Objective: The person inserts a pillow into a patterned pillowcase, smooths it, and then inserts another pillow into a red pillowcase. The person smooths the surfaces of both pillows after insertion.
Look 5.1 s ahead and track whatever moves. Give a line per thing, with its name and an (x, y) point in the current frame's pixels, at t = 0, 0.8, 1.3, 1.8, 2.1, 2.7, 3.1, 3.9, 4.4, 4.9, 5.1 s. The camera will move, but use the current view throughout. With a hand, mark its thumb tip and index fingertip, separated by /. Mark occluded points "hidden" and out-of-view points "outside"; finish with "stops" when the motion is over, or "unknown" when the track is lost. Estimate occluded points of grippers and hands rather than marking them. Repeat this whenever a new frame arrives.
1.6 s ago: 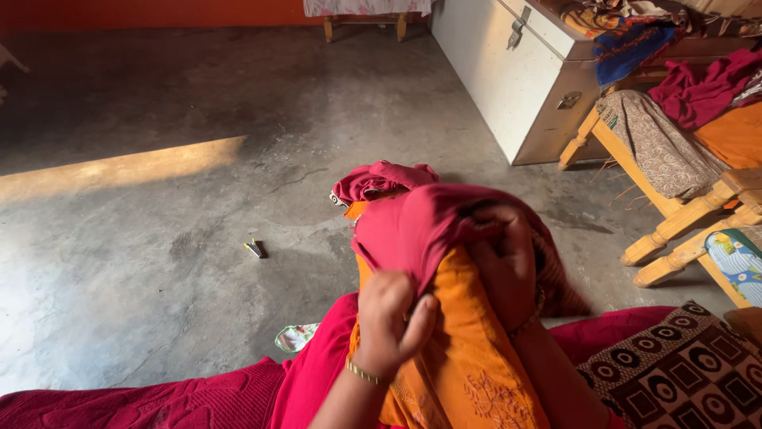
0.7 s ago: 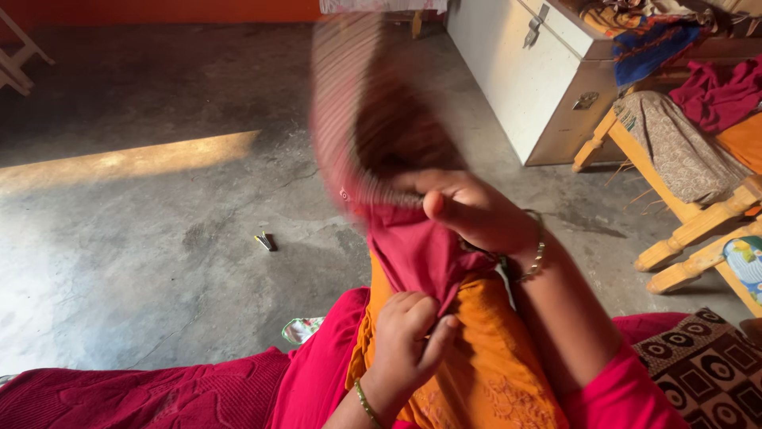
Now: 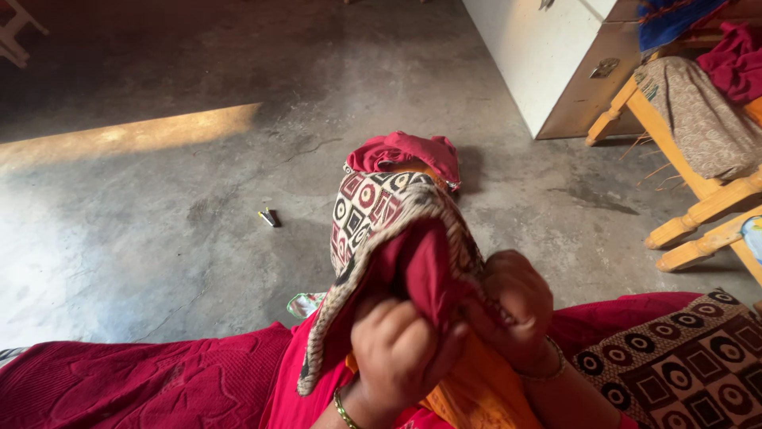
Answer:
orange pillow: (458, 375) (445, 359) (443, 336) (410, 297) (352, 282) (384, 334) (386, 332) (420, 318) (420, 339) (413, 322) (401, 341)
patterned pillowcase with red back: (399, 244) (399, 245) (364, 219) (315, 216) (252, 254) (374, 249) (373, 250) (362, 249) (393, 251) stops
left hand: (466, 329)/(427, 341) (433, 292)/(382, 230) (380, 288)/(376, 277) (328, 292)/(336, 280) (295, 302)/(309, 282) (281, 313)/(293, 305) (301, 210)/(309, 202) (442, 224)/(441, 223) (497, 277)/(498, 273) (367, 272)/(378, 263) (373, 297)/(384, 283)
right hand: (463, 297)/(489, 299) (465, 301)/(480, 310) (433, 271)/(450, 251) (409, 237)/(416, 210) (353, 232)/(346, 201) (364, 277)/(353, 267) (363, 306)/(356, 284) (477, 270)/(469, 280) (470, 291)/(469, 280) (479, 284)/(494, 279) (427, 291)/(425, 265)

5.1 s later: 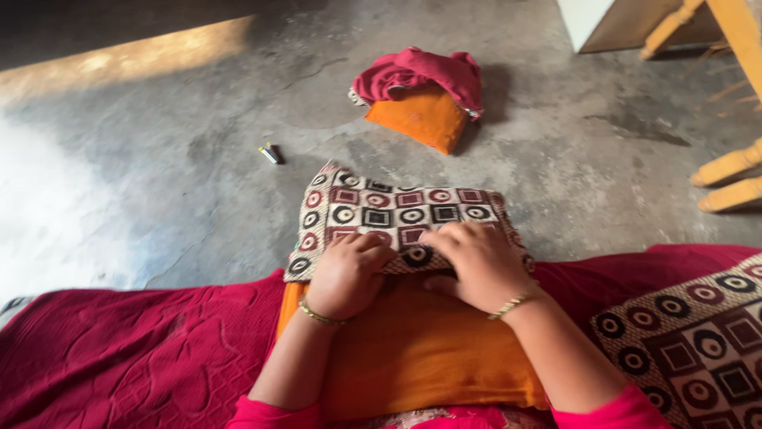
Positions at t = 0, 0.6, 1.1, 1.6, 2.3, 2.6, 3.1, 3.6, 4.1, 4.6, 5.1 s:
orange pillow: (405, 322) (402, 324) (378, 311) (402, 275) (406, 294) (416, 310) (427, 301) (432, 313) (403, 330) (407, 302) (379, 302)
patterned pillowcase with red back: (399, 220) (395, 246) (415, 231) (388, 201) (385, 224) (381, 244) (373, 238) (377, 237) (386, 230) (383, 228) (388, 231)
left hand: (375, 272)/(388, 256) (309, 277)/(305, 263) (308, 265)/(309, 256) (356, 238)/(354, 237) (325, 254)/(317, 249) (344, 287)/(335, 281) (364, 311)/(354, 288) (351, 333)/(346, 324) (443, 295)/(450, 246) (454, 243)/(454, 225) (488, 304)/(495, 282)
right hand: (436, 268)/(435, 239) (351, 380)/(337, 334) (364, 370)/(343, 324) (444, 318)/(447, 270) (420, 345)/(417, 295) (410, 356)/(398, 303) (363, 365)/(361, 333) (510, 214)/(499, 209) (502, 270)/(510, 260) (466, 328)/(469, 286) (476, 298)/(483, 266)

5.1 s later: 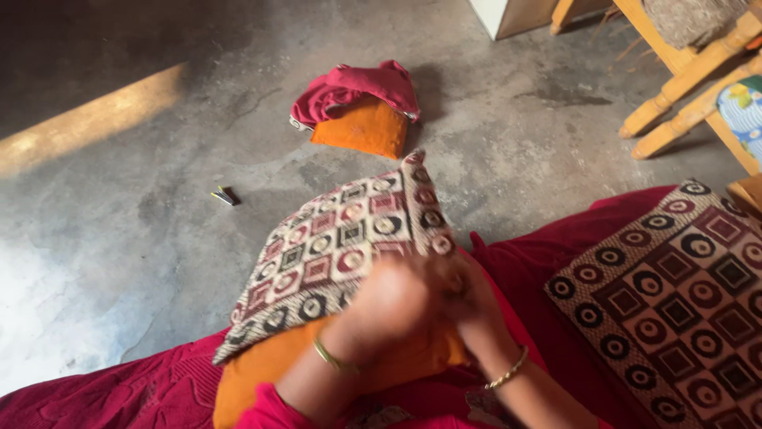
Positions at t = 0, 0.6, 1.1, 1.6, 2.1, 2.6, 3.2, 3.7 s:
orange pillow: (345, 322) (371, 326) (368, 366) (383, 387) (348, 400) (377, 356) (344, 343) (367, 324)
patterned pillowcase with red back: (339, 250) (355, 255) (338, 265) (335, 283) (338, 288) (337, 285) (319, 281) (324, 267)
left hand: (445, 297)/(446, 275) (309, 303)/(319, 288) (331, 355)/(338, 335) (355, 390)/(359, 377) (247, 374)/(242, 355) (290, 342)/(274, 339) (253, 377)/(240, 379) (328, 348)/(307, 310)
right hand: (440, 294)/(441, 262) (493, 275)/(488, 260) (355, 301)/(330, 269) (336, 301)/(324, 284) (334, 369)/(307, 319) (343, 364)/(293, 341) (357, 358)/(335, 295) (425, 269)/(399, 263)

